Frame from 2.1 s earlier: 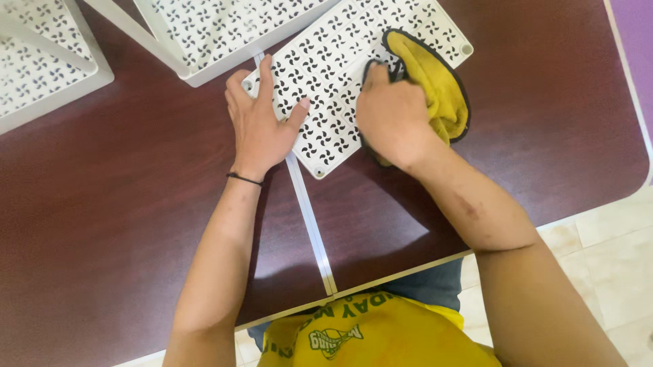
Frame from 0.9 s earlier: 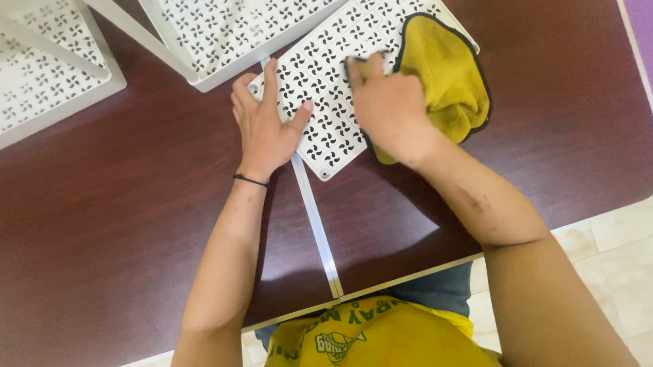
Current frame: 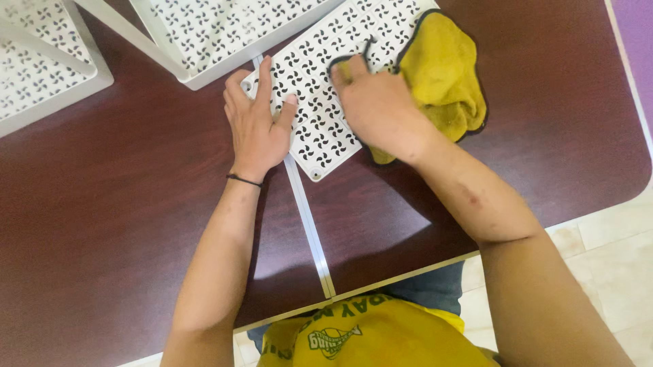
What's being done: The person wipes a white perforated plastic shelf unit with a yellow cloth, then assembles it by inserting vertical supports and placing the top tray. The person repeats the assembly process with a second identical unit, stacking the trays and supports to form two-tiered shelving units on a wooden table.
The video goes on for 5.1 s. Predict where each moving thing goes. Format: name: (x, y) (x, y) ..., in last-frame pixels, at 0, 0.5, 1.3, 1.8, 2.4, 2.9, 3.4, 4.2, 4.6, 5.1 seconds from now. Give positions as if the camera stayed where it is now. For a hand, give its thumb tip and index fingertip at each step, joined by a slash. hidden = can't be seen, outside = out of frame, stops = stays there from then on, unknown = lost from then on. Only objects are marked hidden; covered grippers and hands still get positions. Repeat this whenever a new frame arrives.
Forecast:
yellow cloth with black trim: (434, 87) (399, 107) (409, 96) (407, 92) (395, 99) (395, 98) (413, 121) (413, 135) (413, 135) (434, 127)
left hand: (294, 102)/(267, 61) (272, 84)/(254, 65) (253, 77)/(249, 73) (276, 91)/(257, 67) (276, 90)/(271, 58) (312, 109)/(265, 60) (307, 104)/(261, 54) (306, 102)/(258, 52) (305, 107)/(260, 57) (295, 103)/(256, 56)
right hand: (358, 100)/(349, 74) (313, 133)/(281, 118) (353, 116)/(325, 88) (326, 93)/(297, 61) (387, 47)/(370, 8) (388, 43)/(374, 4) (427, 84)/(401, 55) (429, 123)/(420, 87) (418, 115)/(412, 80) (402, 111)/(386, 90)

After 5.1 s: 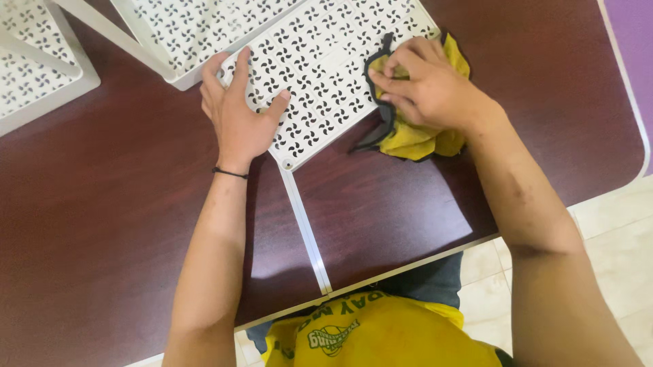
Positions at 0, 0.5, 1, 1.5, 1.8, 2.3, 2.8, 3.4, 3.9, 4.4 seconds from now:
yellow cloth with black trim: (420, 117) (365, 151) (353, 157) (347, 157) (339, 157) (344, 156) (377, 128) (420, 104) (480, 10) (480, 10)
white perforated plastic tray: (335, 58) (332, 62) (332, 60) (334, 60) (331, 59) (334, 60) (337, 59) (334, 58) (343, 46) (364, 67)
left hand: (287, 98)/(247, 53) (271, 85)/(246, 50) (272, 86)/(251, 54) (274, 87)/(259, 60) (274, 85)/(259, 58) (276, 89)/(263, 60) (274, 88)/(262, 62) (273, 87)/(259, 60) (262, 89)/(217, 60) (284, 168)/(185, 84)
right hand: (390, 104)/(374, 82) (324, 176)/(303, 125) (307, 183)/(292, 128) (347, 143)/(360, 89) (340, 151)/(333, 103) (307, 144)/(307, 101) (383, 90)/(394, 92) (433, 79)/(436, 43) (479, 63)/outside (466, 58)/outside

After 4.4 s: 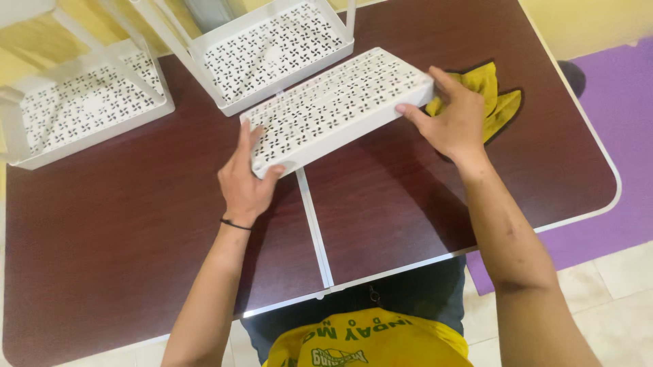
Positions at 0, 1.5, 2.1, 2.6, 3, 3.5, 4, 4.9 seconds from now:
white perforated plastic tray: (337, 110) outside outside outside outside outside outside outside
white perforated tray with four support poles: (271, 55) (271, 55) (258, 46) (256, 60) (261, 51) (264, 48) (294, 63) (294, 63)
left hand: (290, 162)/(243, 115) outside outside outside outside outside outside outside

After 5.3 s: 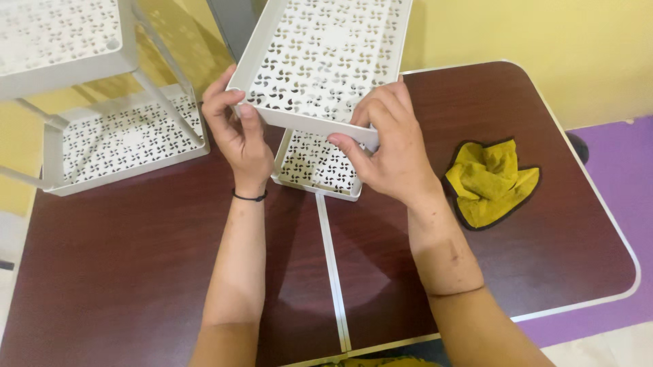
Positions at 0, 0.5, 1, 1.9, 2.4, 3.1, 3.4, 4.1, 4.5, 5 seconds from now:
white perforated plastic tray: (329, 46) (400, 41) (381, 36) (336, 41) (318, 47) (320, 54) (321, 52) (318, 52) (323, 48) (321, 54)
white perforated tray with four support poles: (321, 151) (362, 129) (348, 131) (326, 132) (316, 136) stops
left hand: (249, 105)/(242, 93) (303, 113)/(289, 78) (262, 93)/(231, 63) (249, 90)/(201, 55) (232, 99)/(217, 82) (229, 96)/(222, 92) (257, 100)/(234, 102) (264, 67)/(251, 82) outside outside
right hand: (333, 140)/(362, 131) (448, 102)/(484, 66) (436, 106)/(449, 92) (439, 82)/(444, 81) (383, 81)/(432, 50) (410, 67)/(433, 78) (409, 68)/(432, 82) (387, 82)/(420, 69) outside outside

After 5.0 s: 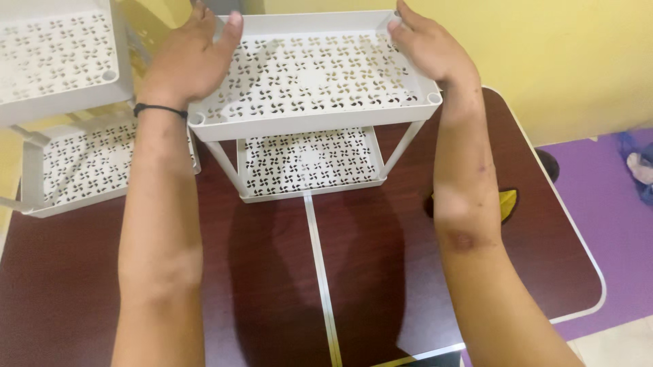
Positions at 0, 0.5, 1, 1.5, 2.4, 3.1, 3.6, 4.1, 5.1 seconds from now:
white perforated plastic tray: (312, 77) (299, 63) (284, 131) (281, 131) (263, 135) (256, 132) (252, 120) (340, 76) (308, 122)
white perforated tray with four support poles: (310, 158) (304, 166) (335, 244) (317, 255) (323, 245) (314, 251) (312, 245) (361, 201) (396, 206)
left hand: (227, 18)/(208, 16) (220, 122)/(169, 87) (213, 137)/(198, 133) (349, 88)/(328, 75) (325, 91)/(333, 64) (331, 82)/(315, 65) (344, 84)/(324, 71) unknown
right hand: (402, 27)/(406, 5) (410, 114)/(392, 116) (377, 139)/(384, 111) (347, 223)/(356, 167) (386, 190)/(403, 168) (360, 185)/(384, 130) (373, 165)/(391, 134) (430, 142)/(455, 117) (302, 227)/(298, 210)

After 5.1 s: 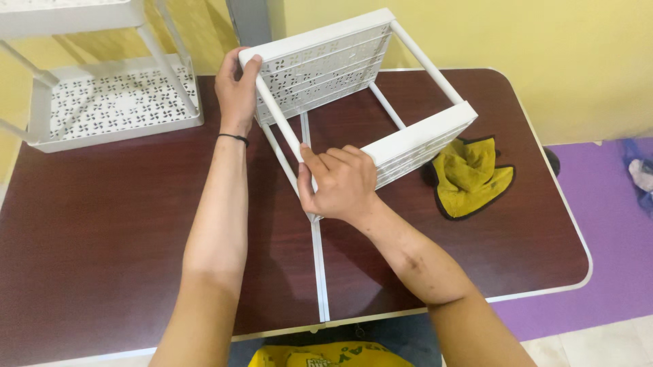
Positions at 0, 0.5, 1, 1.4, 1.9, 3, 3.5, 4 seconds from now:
white perforated plastic tray: (318, 63) (309, 61) outside (309, 20) (324, 41) (341, 33) (307, 28) (315, 37)
white perforated tray with four support poles: (398, 158) (403, 140) (425, 149) (410, 164) (399, 168) (383, 161) (421, 123) (439, 126)
left hand: (255, 56)/(252, 49) (244, 65)/(240, 48) outside outside outside outside outside outside
right hand: (305, 161)/(302, 143) (334, 156)/(330, 146) (512, 137)/(495, 89) (354, 169)/(356, 123) (323, 152)/(326, 107) (301, 115)/(322, 123) (379, 86)/(388, 70) (420, 79)/(429, 92)

